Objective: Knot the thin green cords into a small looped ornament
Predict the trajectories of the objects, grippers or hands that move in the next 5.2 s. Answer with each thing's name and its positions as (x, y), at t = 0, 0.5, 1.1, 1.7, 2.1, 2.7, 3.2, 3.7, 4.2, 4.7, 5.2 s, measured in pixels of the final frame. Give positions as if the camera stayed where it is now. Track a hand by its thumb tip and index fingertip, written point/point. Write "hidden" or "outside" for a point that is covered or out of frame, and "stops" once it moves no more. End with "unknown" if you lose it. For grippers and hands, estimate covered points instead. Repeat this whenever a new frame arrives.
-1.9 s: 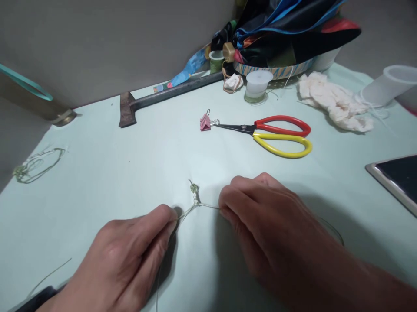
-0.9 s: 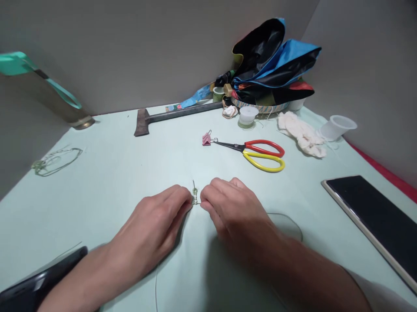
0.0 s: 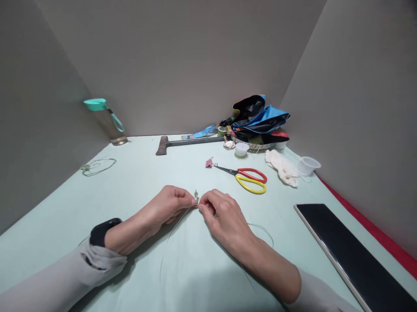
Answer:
green knotted cord ornament: (197, 198) (197, 201) (202, 237) (200, 238) (202, 237) (193, 225) (190, 222) stops
left hand: (200, 198)/(197, 202) (207, 197)/(195, 211) (198, 231)/(198, 257) (202, 238)/(196, 262) (201, 242)/(200, 262) (192, 230)/(192, 247) (193, 222)/(187, 247) (195, 221)/(192, 245) (187, 221)/(183, 246) (192, 219)/(190, 242) (193, 219)/(191, 230)
right hand: (191, 208)/(195, 199) (199, 205)/(199, 208) (197, 218)/(207, 233) (192, 224)/(207, 232) (189, 226)/(208, 235) (189, 237)/(197, 242) (196, 228)/(205, 240) (182, 241)/(196, 237) (193, 241)/(200, 232) (188, 228)/(196, 231) (187, 235)/(195, 251)

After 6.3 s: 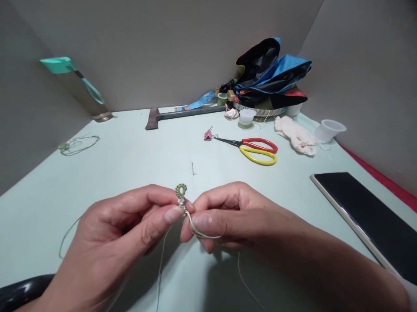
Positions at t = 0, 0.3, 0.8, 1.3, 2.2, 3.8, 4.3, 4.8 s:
green knotted cord ornament: (181, 201) (182, 203) (183, 205) (185, 209) (185, 207) (197, 203) stops
left hand: (178, 206)/(174, 217) (179, 206)/(177, 217) (181, 207)/(177, 218) (197, 209)/(183, 219) (195, 202)/(186, 223) (185, 205)/(178, 205) unknown
right hand: (186, 237)/(184, 246) (191, 227)/(192, 236) (188, 228)/(183, 237) (187, 236)/(191, 234) (169, 244)/(193, 235) (184, 217)/(198, 206) (181, 211)/(202, 204) (184, 212)/(203, 203)

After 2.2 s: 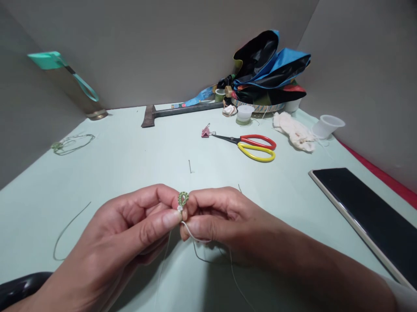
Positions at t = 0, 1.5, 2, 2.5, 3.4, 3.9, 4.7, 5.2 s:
green knotted cord ornament: (180, 207) (194, 202) (194, 201) (194, 201) (191, 202) (191, 202) (184, 198) (183, 198)
left hand: (191, 202)/(182, 223) (181, 205)/(175, 205) unknown
right hand: (164, 246)/(189, 235) (180, 217)/(194, 205) (177, 211)/(198, 204) (180, 212)/(200, 203) (183, 210)/(198, 205) (186, 208)/(199, 206) (187, 211)/(195, 217) (192, 207)/(194, 220)

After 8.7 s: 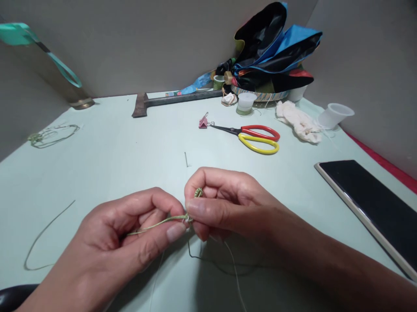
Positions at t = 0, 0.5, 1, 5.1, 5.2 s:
green knotted cord ornament: (193, 205) (194, 203) (189, 205) (168, 208) (168, 204)
right hand: (185, 205)/(191, 214) (184, 201)/(195, 213) (177, 205)/(186, 215) (174, 205)/(194, 229) (173, 204)/(192, 230)

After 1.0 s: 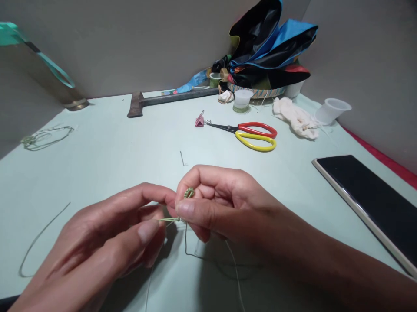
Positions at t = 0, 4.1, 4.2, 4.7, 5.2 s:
green knotted cord ornament: (184, 205) (161, 208) (161, 205) (158, 203) (158, 204)
right hand: (171, 206)/(180, 215) (168, 206)/(188, 230) (167, 204)/(186, 231) (174, 212)/(183, 232) (180, 211)/(186, 233)

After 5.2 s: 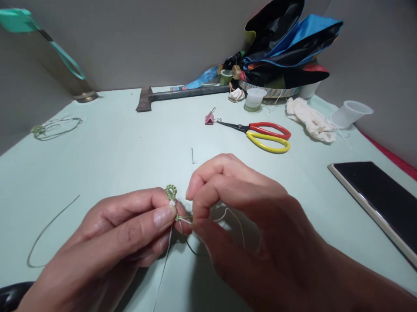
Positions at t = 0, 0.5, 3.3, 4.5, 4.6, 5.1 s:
green knotted cord ornament: (172, 202) (177, 206) (178, 210) (181, 212) (181, 212) (178, 209)
left hand: (183, 204)/(170, 241) (186, 176)/(190, 198) unknown
right hand: (195, 210)/(201, 235) (197, 208)/(204, 232) (186, 217)/(202, 245) (198, 229)/(189, 255) (196, 227)/(191, 252) (198, 228)/(194, 252)

